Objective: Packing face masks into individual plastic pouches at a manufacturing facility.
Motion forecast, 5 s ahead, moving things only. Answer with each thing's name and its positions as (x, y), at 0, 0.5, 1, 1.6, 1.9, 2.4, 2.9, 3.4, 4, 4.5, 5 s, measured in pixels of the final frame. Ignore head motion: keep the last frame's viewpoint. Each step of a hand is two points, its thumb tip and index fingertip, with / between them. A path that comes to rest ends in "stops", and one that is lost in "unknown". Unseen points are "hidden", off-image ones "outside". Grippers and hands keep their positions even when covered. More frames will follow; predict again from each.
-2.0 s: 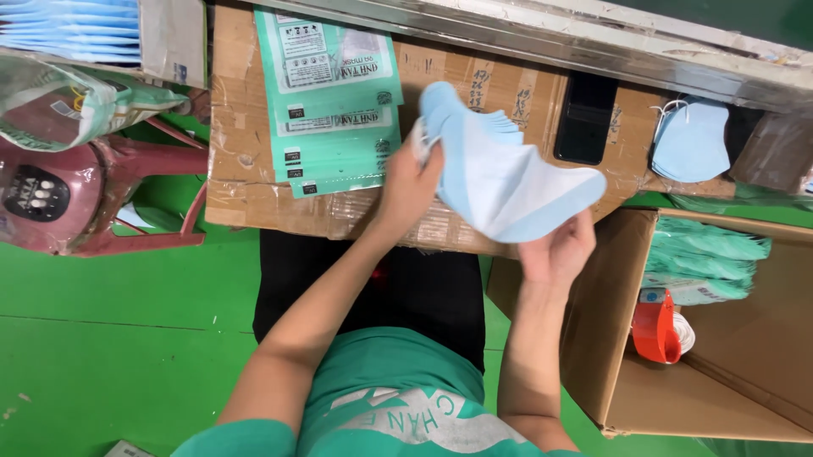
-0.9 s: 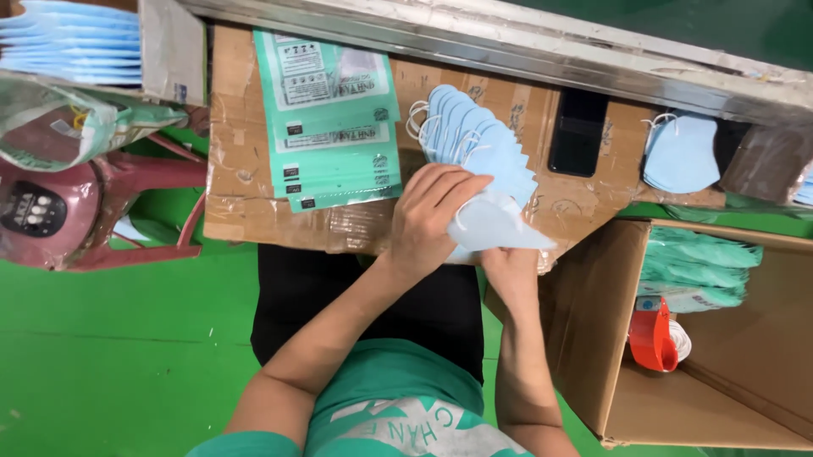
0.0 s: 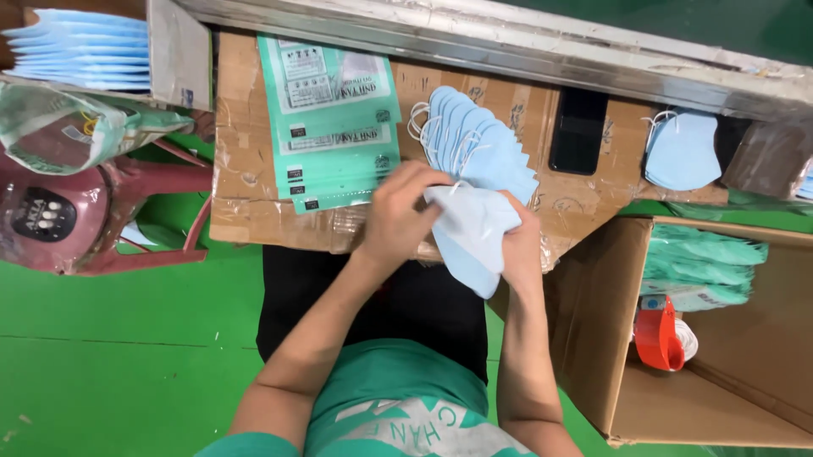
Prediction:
single light blue face mask: (474, 234) (470, 240) (465, 249) (495, 261) (491, 265) (468, 222) (495, 211) (493, 173) (524, 167) (494, 155) (505, 157)
stack of light blue face masks: (476, 142) (476, 142) (476, 142) (476, 142) (476, 142) (476, 142) (476, 142) (476, 142) (476, 142) (476, 142) (499, 125)
left hand: (450, 199)/(451, 182) (450, 193)/(452, 182) (463, 217)/(464, 194) (473, 233)/(475, 222) (469, 232)/(478, 221) (456, 225)/(457, 207) (452, 223)/(459, 201) (476, 192)/(436, 156) (494, 217)/(487, 201) (479, 205)/(478, 187) (490, 152)/(436, 116)
right hand: (464, 217)/(471, 204) (467, 224)/(480, 204) (496, 221)/(501, 211) (501, 215)/(500, 208) (499, 217)/(500, 213) (498, 243)/(491, 232) (526, 226)/(535, 220) (518, 178)/(533, 162) (548, 191)/(553, 180) (534, 183)/(547, 154) (529, 182)/(547, 161)

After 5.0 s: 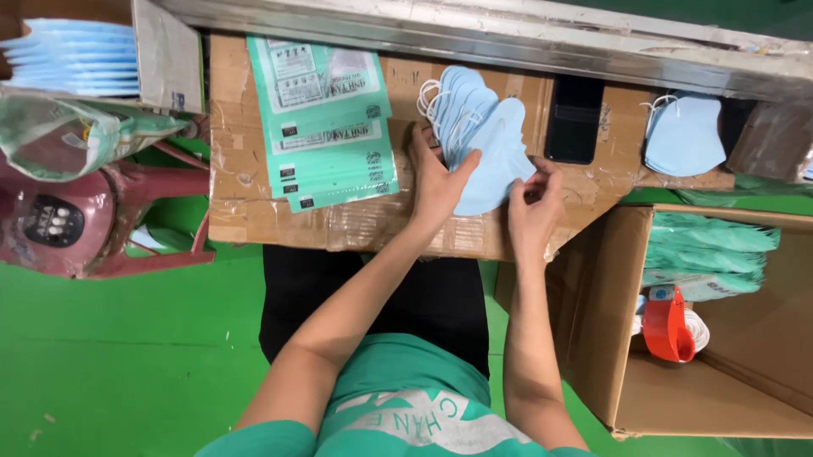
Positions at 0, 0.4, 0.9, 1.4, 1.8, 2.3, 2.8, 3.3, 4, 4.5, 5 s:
stack of light blue face masks: (470, 129) (499, 136) (495, 209) (496, 193) (481, 181) (381, 139) (354, 207) (403, 201) (422, 118) hidden (337, 273)
green printed plastic pouch: (319, 81) (319, 81) (319, 81) (319, 81) (319, 81) (315, 90) (362, 115) (406, 103) (438, 109) (458, 209) (465, 219)
left hand: (477, 156)/(424, 122) (490, 162)/(467, 120) (481, 227)/(451, 139) (485, 221)/(469, 144) (461, 194)/(455, 142) (334, 102)/(341, 96) (381, 143)/(378, 136) (415, 182)/(388, 147) (471, 248)/(471, 228) (418, 208)/(414, 189) (403, 204)/(402, 187)
right hand: (518, 184)/(535, 162) (512, 182)/(529, 161) (474, 220)/(553, 152) (468, 214)/(534, 152) (516, 187)/(523, 166) (448, 115)/(445, 94) (436, 169)/(445, 162) (476, 161)/(491, 144) (472, 182)/(471, 172) (525, 196)/(549, 174) (534, 189)/(537, 186)

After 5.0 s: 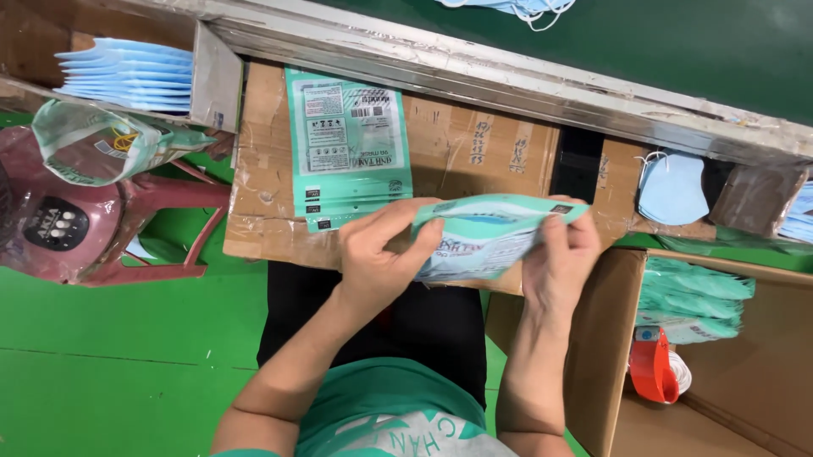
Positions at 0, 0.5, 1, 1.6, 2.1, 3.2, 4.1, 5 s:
green printed plastic pouch: (489, 237) (469, 247) (520, 226) outside outside hidden hidden hidden
stack of light blue face masks: hidden hidden outside outside (584, 219) (512, 209) (411, 207) (439, 183)
green printed plastic pouch: (348, 136) (348, 136) (348, 136) (348, 136) (348, 136) (348, 136) (364, 136) (376, 123)
left hand: (437, 218)/(437, 202) (443, 223)/(442, 216) (506, 218)/(503, 200) outside (547, 225)/(584, 201) (485, 224)/(473, 171) (377, 177)/(379, 164) (420, 197)/(415, 181)
right hand: (548, 216)/(550, 214) (501, 228)/(505, 231) (531, 217)/(538, 212) (673, 87)/(729, 44) (554, 213)/(578, 182) (526, 219)/(531, 201) (429, 193)/(433, 179) (462, 219)/(454, 203)

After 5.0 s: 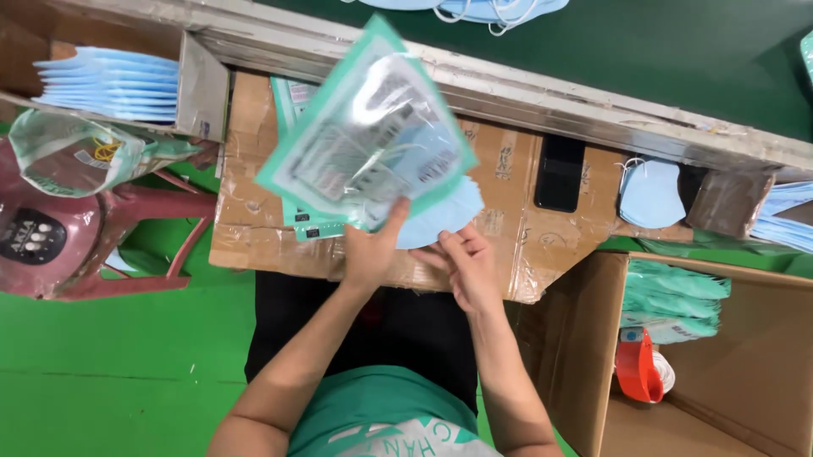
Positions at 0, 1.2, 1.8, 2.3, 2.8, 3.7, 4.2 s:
stack of light blue face masks: (429, 190) (482, 223) hidden hidden hidden hidden hidden
green printed plastic pouch: (366, 131) (481, 224) (471, 243) (554, 219) (716, 79) (792, 101) (792, 101)
stack of light blue face masks: hidden hidden hidden outside outside (503, 240) (514, 215)
left hand: (411, 204)/(406, 188) (416, 213)/(422, 200) (445, 225)/(443, 215) (554, 202)/(555, 191) outside (487, 267)/(475, 182) (480, 238)/(474, 180)
right hand: (453, 226)/(444, 210) (537, 222)/(559, 205) (518, 219)/(522, 221) (589, 211)/(593, 210) (684, 140)/(740, 112) (472, 255)/(536, 195) (521, 227)/(525, 211)

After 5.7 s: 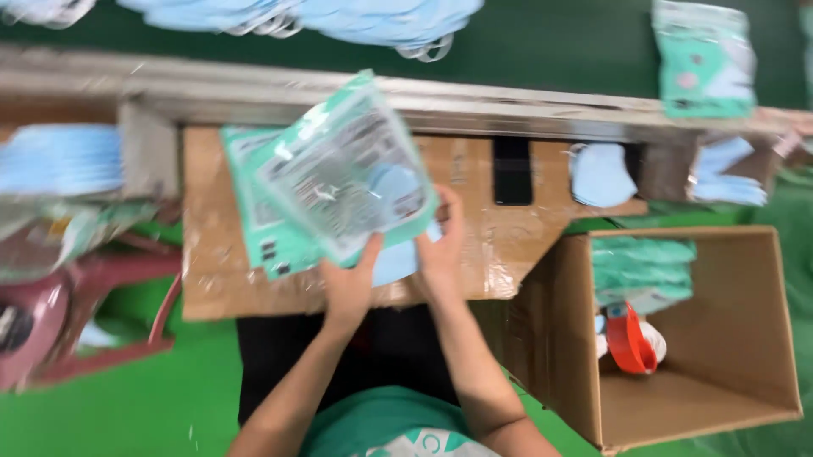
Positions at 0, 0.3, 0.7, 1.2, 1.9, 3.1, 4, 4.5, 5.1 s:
stack of light blue face masks: (396, 226) (400, 208) (427, 233) (412, 261) hidden hidden hidden hidden hidden
green printed plastic pouch: (343, 175) (348, 173) (411, 221) (405, 255) (422, 265) (651, 64) stops
stack of light blue face masks: (394, 19) (394, 19) (394, 19) (394, 19) (394, 19) (478, 263) (455, 235) (456, 204) (384, 231)
green printed plastic pouch: (257, 190) (257, 190) (257, 190) (257, 190) (257, 190) (257, 190) (257, 190) (282, 199) (276, 221)
left hand: (379, 239)/(363, 219) (380, 244)/(368, 227) (400, 263)/(402, 238) (349, 255)/(344, 228) (404, 249)/(403, 247) (462, 292)/(469, 207) (431, 252)/(421, 200) (329, 231)/(332, 219) (319, 237)/(318, 230)
right hand: (407, 218)/(425, 191) (412, 247)/(403, 236) (440, 255)/(453, 229) (462, 238)/(462, 233) (440, 244)/(444, 242) (477, 261)/(486, 232) (459, 247)/(465, 221) (465, 217)/(462, 196) (384, 231)/(392, 229)

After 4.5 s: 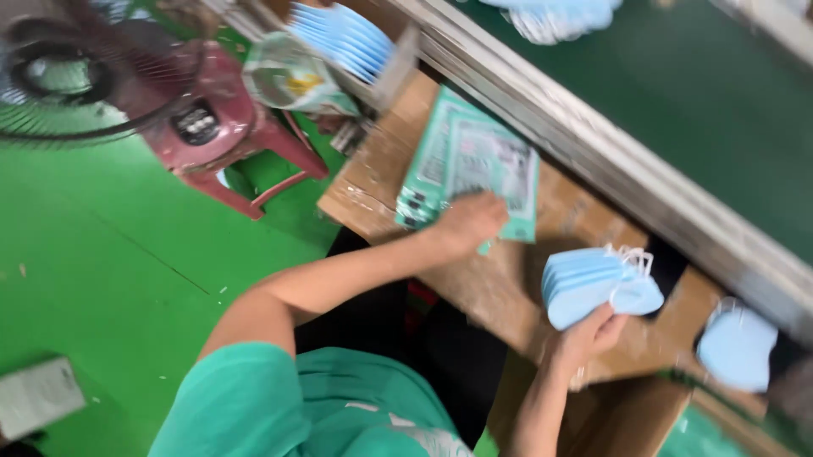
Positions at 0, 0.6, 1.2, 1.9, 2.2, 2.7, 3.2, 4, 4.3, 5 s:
stack of light blue face masks: (597, 287) (524, 260) (551, 275) (624, 221) hidden hidden hidden hidden hidden hidden
green printed plastic pouch: (489, 178) (502, 187) (563, 213) (602, 232) (552, 294) (562, 318) (558, 316) outside stops
stack of light blue face masks: (559, 15) (559, 15) (559, 15) (559, 15) (559, 15) (559, 15) (559, 15) (715, 88) (628, 342) (562, 304)
left hand: (489, 228)/(499, 221) (501, 225)/(505, 219) (537, 260)/(531, 217) (552, 335)/(556, 343) (562, 307)/(572, 279) (540, 288)/(533, 282) (550, 302)/(551, 293) (747, 94)/(745, 95) (626, 334)/(658, 335) (538, 317)/(567, 251)
right hand: (613, 301)/(621, 283) (537, 260)/(544, 263) (578, 268)/(590, 263) (600, 281)/(608, 267) (564, 311)/(585, 302) (645, 321)/(648, 320) (597, 318)/(600, 310) (702, 292)/(752, 279) (620, 318)/(648, 298) (537, 312)/(609, 289)

